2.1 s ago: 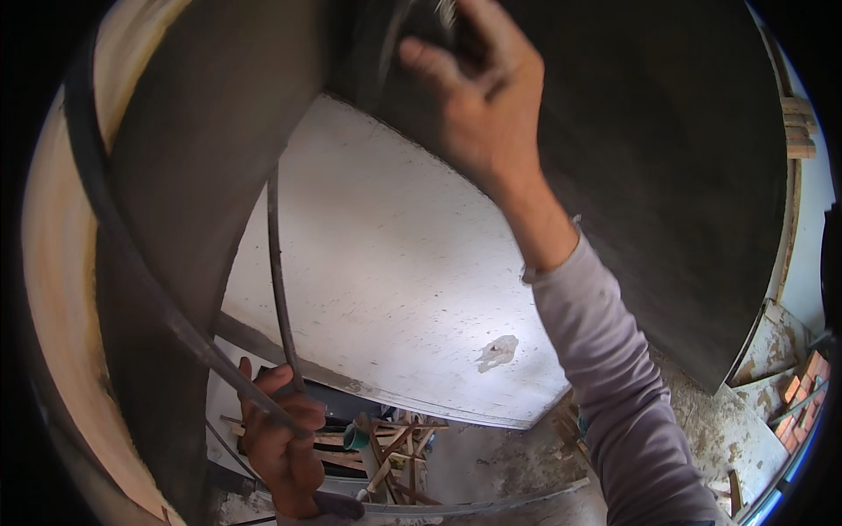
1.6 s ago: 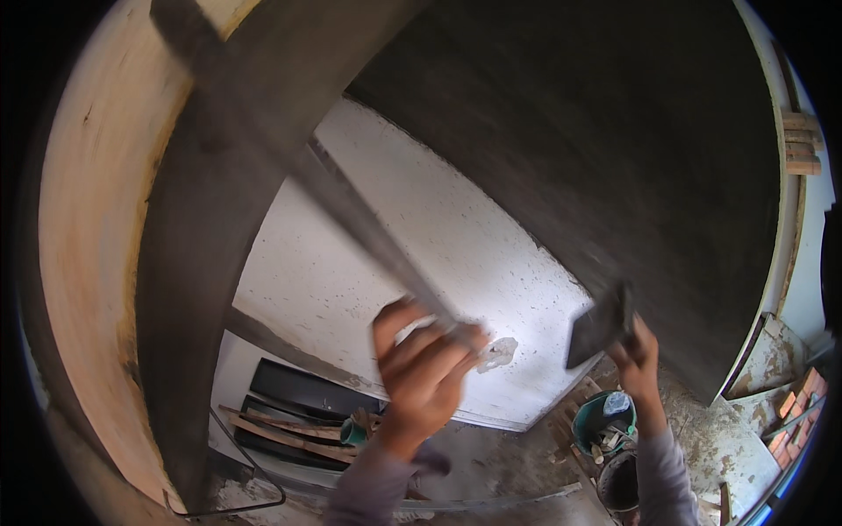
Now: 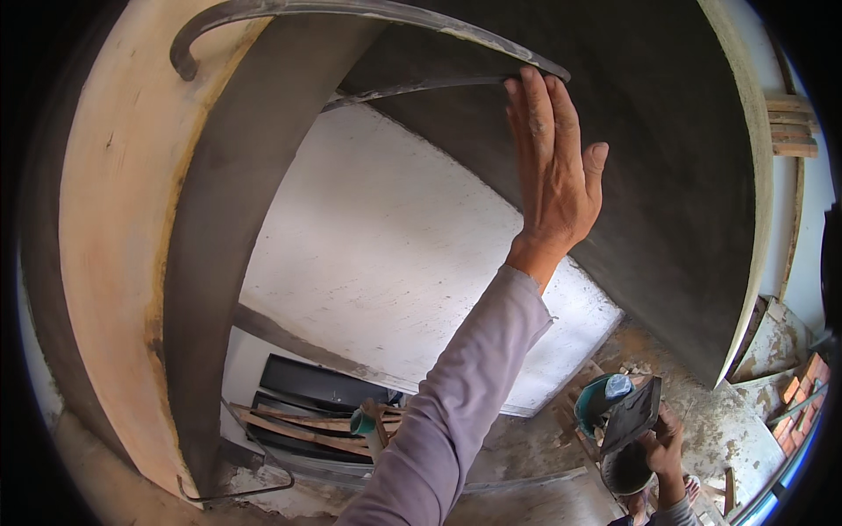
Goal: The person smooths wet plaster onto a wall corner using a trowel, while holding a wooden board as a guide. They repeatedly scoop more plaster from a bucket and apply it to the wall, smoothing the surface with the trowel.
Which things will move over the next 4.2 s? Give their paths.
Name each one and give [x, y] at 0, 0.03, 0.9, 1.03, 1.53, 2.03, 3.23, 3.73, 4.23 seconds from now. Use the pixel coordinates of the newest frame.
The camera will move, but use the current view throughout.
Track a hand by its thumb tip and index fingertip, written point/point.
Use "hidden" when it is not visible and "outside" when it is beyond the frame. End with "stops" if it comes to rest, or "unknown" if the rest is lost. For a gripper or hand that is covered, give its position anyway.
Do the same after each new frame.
black plastering float: [631, 414] [631, 414] [330, 202] [326, 178] [288, 165] [323, 222] [342, 164] [226, 266] [352, 164]
bent steel rod clamp: [480, 37] [482, 40] [394, 51] stops
left hand: [606, 145]/[554, 80] [607, 149]/[556, 82] [114, 411]/[75, 215] [116, 413]/[78, 207] [111, 413]/[72, 210] [108, 401]/[73, 204] [100, 385]/[79, 211] [106, 385]/[82, 204] [103, 380]/[77, 213]
right hand: [640, 436]/[644, 403] [638, 434]/[642, 401] [393, 234]/[387, 175] [381, 210]/[378, 148] [331, 208]/[316, 141] [348, 278]/[355, 215] [354, 215]/[374, 148] [296, 300]/[256, 231] [353, 206]/[387, 143]

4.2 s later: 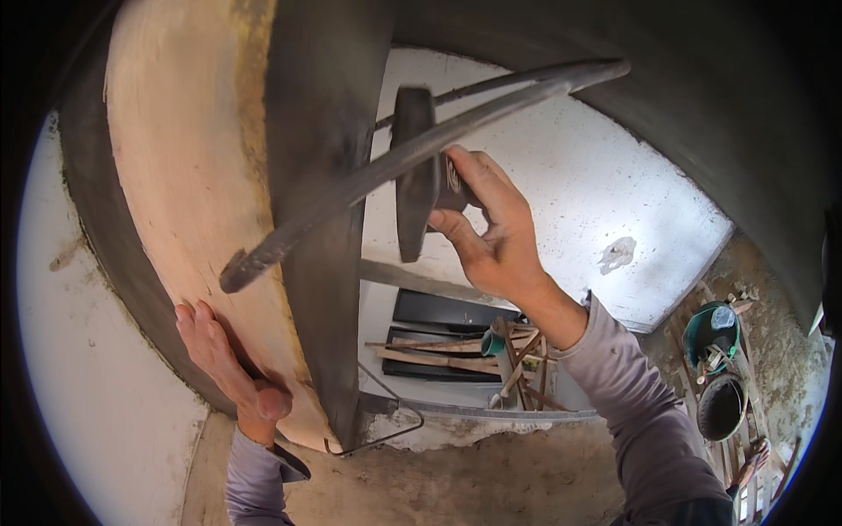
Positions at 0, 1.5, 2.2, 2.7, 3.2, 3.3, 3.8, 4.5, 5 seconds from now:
black plastering float: [420, 178] [342, 375] [343, 321] [388, 396] [388, 406] [379, 403] [372, 372] [528, 295] [395, 337]
left hand: [267, 412]/[198, 314] [264, 423]/[176, 295] [257, 410]/[186, 294] [218, 399]/[184, 339] [241, 431]/[212, 355] [250, 422]/[221, 344] [266, 419]/[233, 345] [268, 409]/[233, 338] [268, 409]/[237, 343]
right hand: [433, 214]/[446, 147] [392, 366]/[361, 363] [370, 308]/[358, 290] [418, 391]/[400, 385] [401, 391]/[391, 385] [395, 390]/[385, 385] [381, 347]/[364, 351] [542, 276]/[496, 273] [415, 323]/[398, 315]

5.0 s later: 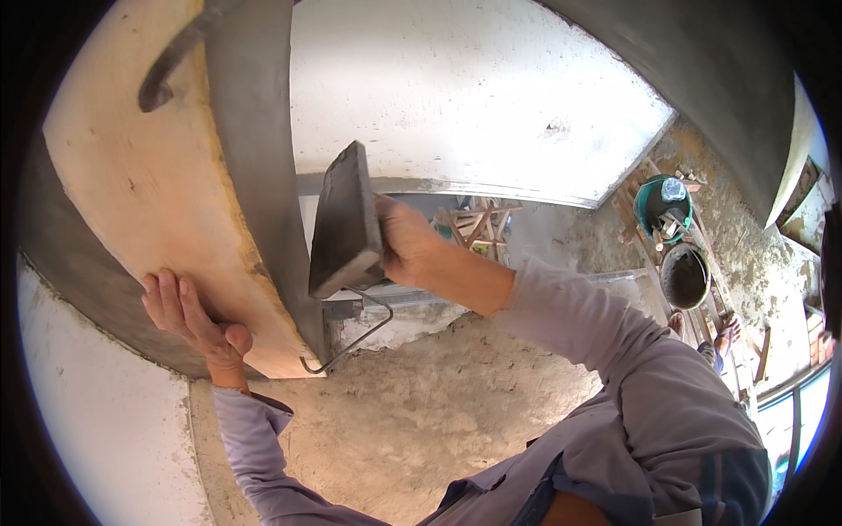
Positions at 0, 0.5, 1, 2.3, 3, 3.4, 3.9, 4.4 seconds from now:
black plastering float: [345, 221] [316, 153] [558, 200] [632, 340] [663, 305] [665, 307] [660, 303] [662, 300]
pointed trowel with wooden handle: hidden hidden hidden [660, 233] [678, 301] [672, 315] [698, 291] [684, 316]
left hand: [232, 337]/[182, 274] [240, 332]/[195, 271] [227, 340]/[168, 291] [621, 347]/[630, 343] [655, 305]/[664, 304] stops
right hand: [362, 201]/[342, 199] [340, 118]/[310, 125] [567, 189]/[541, 184] [652, 243]/[661, 233] [689, 326]/[693, 311] [686, 350]/[689, 326] [705, 320]/[708, 306] [698, 348]/[700, 329]

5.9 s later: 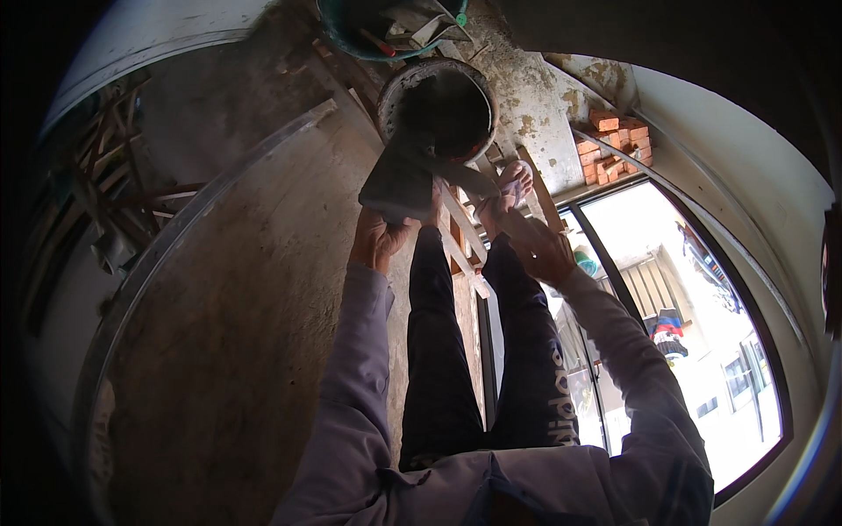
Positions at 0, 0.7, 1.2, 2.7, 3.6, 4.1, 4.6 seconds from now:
black plastering float: [400, 178] [415, 183] [408, 179] [414, 198] [368, 243] [376, 266] hidden
pointed trowel with wooden handle: [474, 181] [478, 163] [470, 221] [467, 135] [368, 27] [378, 62] hidden
left hand: [381, 186]/[394, 179] [401, 190]/[410, 185] [401, 179]/[403, 164] [401, 208]/[386, 182] [362, 274]/[371, 252] [382, 286]/[396, 265] outside
right hand: [515, 239]/[510, 213] [505, 225]/[498, 200] [535, 289]/[529, 256] [506, 222]/[503, 191] [364, 52]/[372, 32] [404, 286]/[375, 263] unknown

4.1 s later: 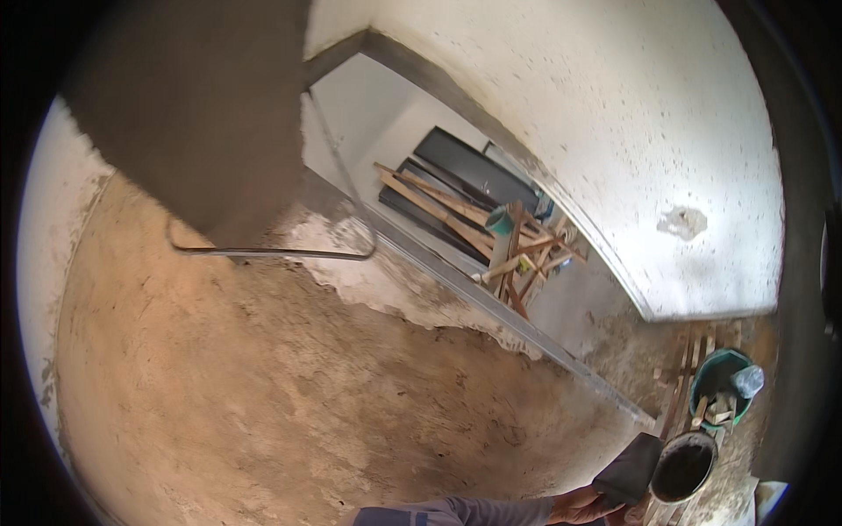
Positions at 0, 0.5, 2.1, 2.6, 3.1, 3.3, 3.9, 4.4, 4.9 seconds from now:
black plastering float: [629, 469] [606, 358] outside [296, 6] [742, 169] [700, 352] [505, 433] [308, 211] [287, 223]
bent steel rod clamp: [368, 254] [368, 254] [368, 254] [368, 254] [368, 254] [368, 254] [334, 198] [212, 172] [229, 183]
left hand: [622, 477]/[631, 478] [502, 424]/[510, 413] [108, 174]/[98, 118] [118, 162]/[109, 113] [111, 172]/[104, 117] [91, 187]/[93, 141] [349, 268]/[308, 199] [368, 474]/[298, 145] [299, 367]/[329, 218]
right hand: [627, 485]/[625, 472] [642, 361]/[612, 336] outside outside [789, 201]/[745, 143] [724, 363]/[701, 336] [520, 409]/[519, 386] [320, 194]/[325, 179] [296, 201]/[301, 181]

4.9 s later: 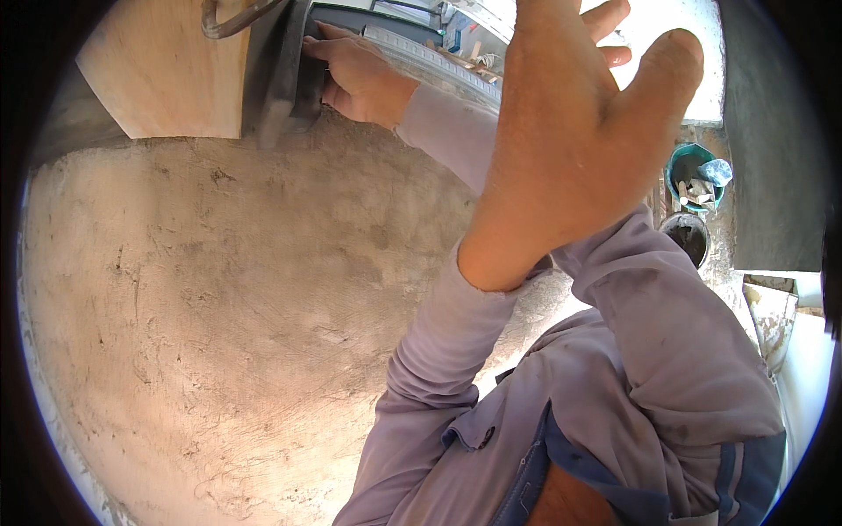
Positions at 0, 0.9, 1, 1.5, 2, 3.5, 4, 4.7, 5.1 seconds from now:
black plastering float: [289, 76] [322, 166] [320, 103] [298, 238] [282, 70] outside [315, 15] [275, 51] [323, 18]
bent steel rod clamp: [250, 16] outside stops
right hand: [303, 44]/[294, 29] [327, 143]/[322, 111] [327, 85]/[331, 66] [304, 204]/[299, 156] [297, 47]/[289, 48] outside [325, 0]/outside [291, 61]/outside [331, 23]/outside

